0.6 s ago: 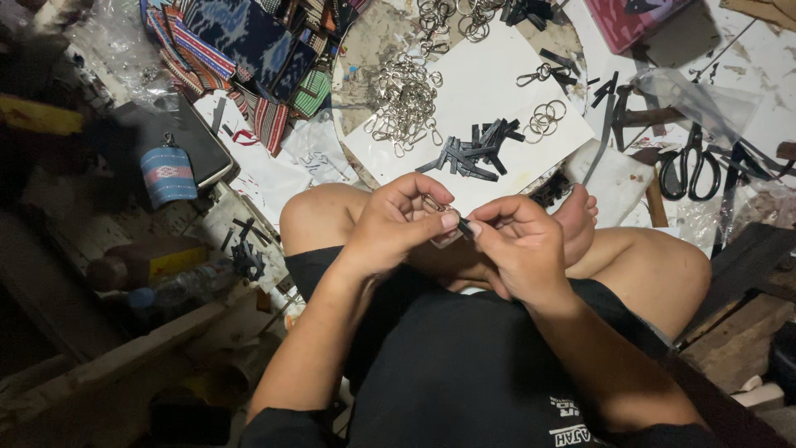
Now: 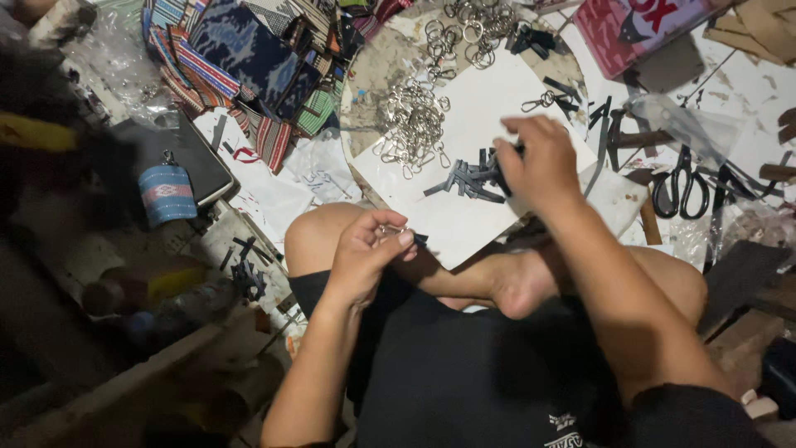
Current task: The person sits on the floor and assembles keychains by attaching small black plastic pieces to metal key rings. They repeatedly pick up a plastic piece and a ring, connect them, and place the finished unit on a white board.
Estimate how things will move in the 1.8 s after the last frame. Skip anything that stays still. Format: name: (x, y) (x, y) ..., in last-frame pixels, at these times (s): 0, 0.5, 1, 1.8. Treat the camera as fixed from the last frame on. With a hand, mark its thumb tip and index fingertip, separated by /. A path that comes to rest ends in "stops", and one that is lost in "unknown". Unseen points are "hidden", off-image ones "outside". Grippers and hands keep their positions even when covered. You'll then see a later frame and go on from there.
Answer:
metal swivel clasp with black strip: (405, 236) (382, 225) (393, 206) (448, 213)
metal key ring: hidden (478, 60) (504, 82) (522, 185)
left hand: (409, 235)/(404, 219) (385, 226)/(383, 216) (398, 206)/(395, 197) (453, 214)/(444, 202)
right hand: (498, 142)/(502, 126) (475, 73)/(476, 67) (516, 74)/(512, 75) (528, 183)/(536, 172)

